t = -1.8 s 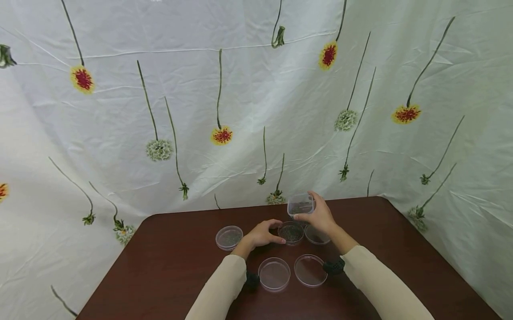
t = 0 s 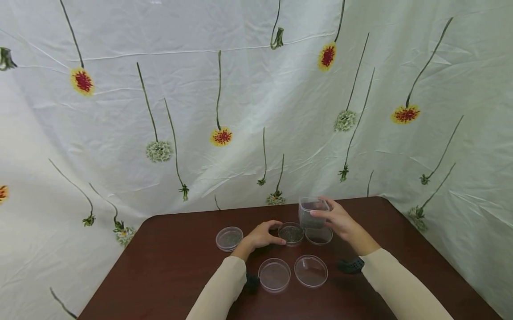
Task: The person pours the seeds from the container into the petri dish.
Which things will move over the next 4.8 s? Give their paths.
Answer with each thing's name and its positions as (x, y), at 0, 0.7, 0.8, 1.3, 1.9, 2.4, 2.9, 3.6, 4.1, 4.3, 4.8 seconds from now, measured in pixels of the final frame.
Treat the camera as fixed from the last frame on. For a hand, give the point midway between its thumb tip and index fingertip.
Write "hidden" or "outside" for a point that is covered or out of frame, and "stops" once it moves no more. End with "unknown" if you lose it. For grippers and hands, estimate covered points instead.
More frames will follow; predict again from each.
clear square plastic seed container: (313, 213) (348, 216) (352, 217) (367, 226) (372, 232) stops
right hand: (305, 203) (339, 206) (343, 207) (357, 218) (364, 227) (365, 227) (364, 215) (345, 204) (319, 207) (312, 211) (308, 225)

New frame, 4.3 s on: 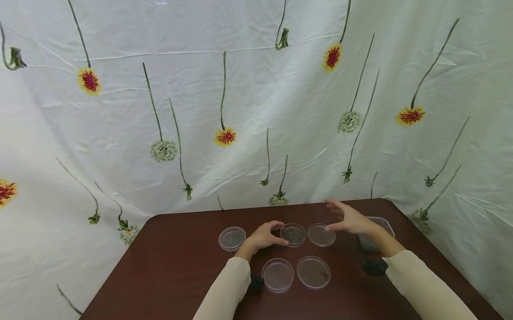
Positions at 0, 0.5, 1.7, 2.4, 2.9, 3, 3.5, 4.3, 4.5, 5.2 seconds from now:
clear round petri dish lid: (321, 235) (321, 235) (318, 230) (298, 225) (293, 228) (292, 230) (291, 232) stops
right hand: (315, 212) (311, 226) (306, 229) (285, 225) (281, 228) (281, 228) (282, 232) stops

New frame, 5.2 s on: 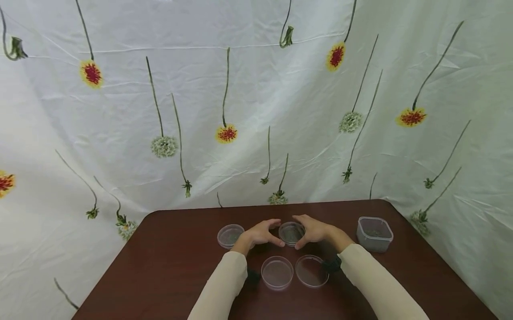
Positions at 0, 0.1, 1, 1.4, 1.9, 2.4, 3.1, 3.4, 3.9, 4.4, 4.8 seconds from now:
left hand: (273, 232) (272, 229) (262, 216) (260, 216) (257, 219) (253, 225) (249, 248) (254, 260) (258, 269) (259, 273) (259, 273)
right hand: (283, 231) (284, 229) (299, 214) (303, 213) (313, 211) (324, 212) (340, 214) (350, 211) (362, 212) (365, 218) (364, 224)

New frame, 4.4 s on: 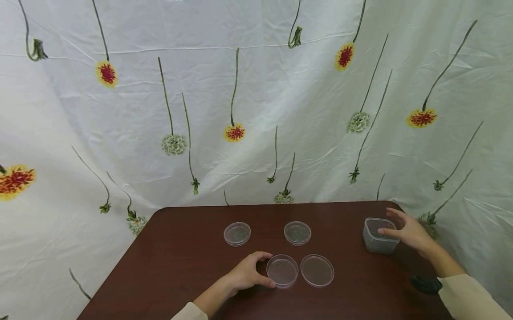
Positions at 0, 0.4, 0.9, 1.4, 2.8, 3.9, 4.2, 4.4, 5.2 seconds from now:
clear square plastic seed container: (381, 236) (381, 236) (381, 238) (379, 236) (374, 210) (336, 215) (329, 217) (324, 222) (311, 233)
right hand: (372, 219) (371, 225) (372, 228) (369, 227) (362, 198) (326, 205) (318, 208) (312, 213) (297, 231)

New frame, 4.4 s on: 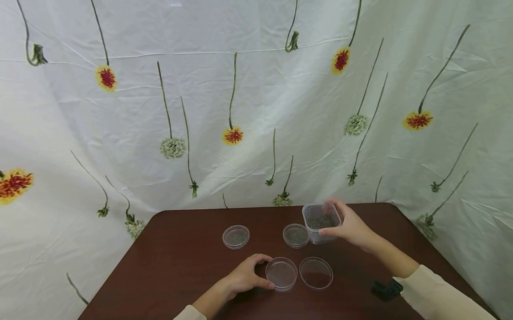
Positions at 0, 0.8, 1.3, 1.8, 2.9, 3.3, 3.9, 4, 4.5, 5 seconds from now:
clear square plastic seed container: (321, 223) (309, 235) (300, 240) (295, 244) (291, 247) stops
right hand: (311, 215) (296, 233) (286, 240) (284, 245) (278, 249) stops

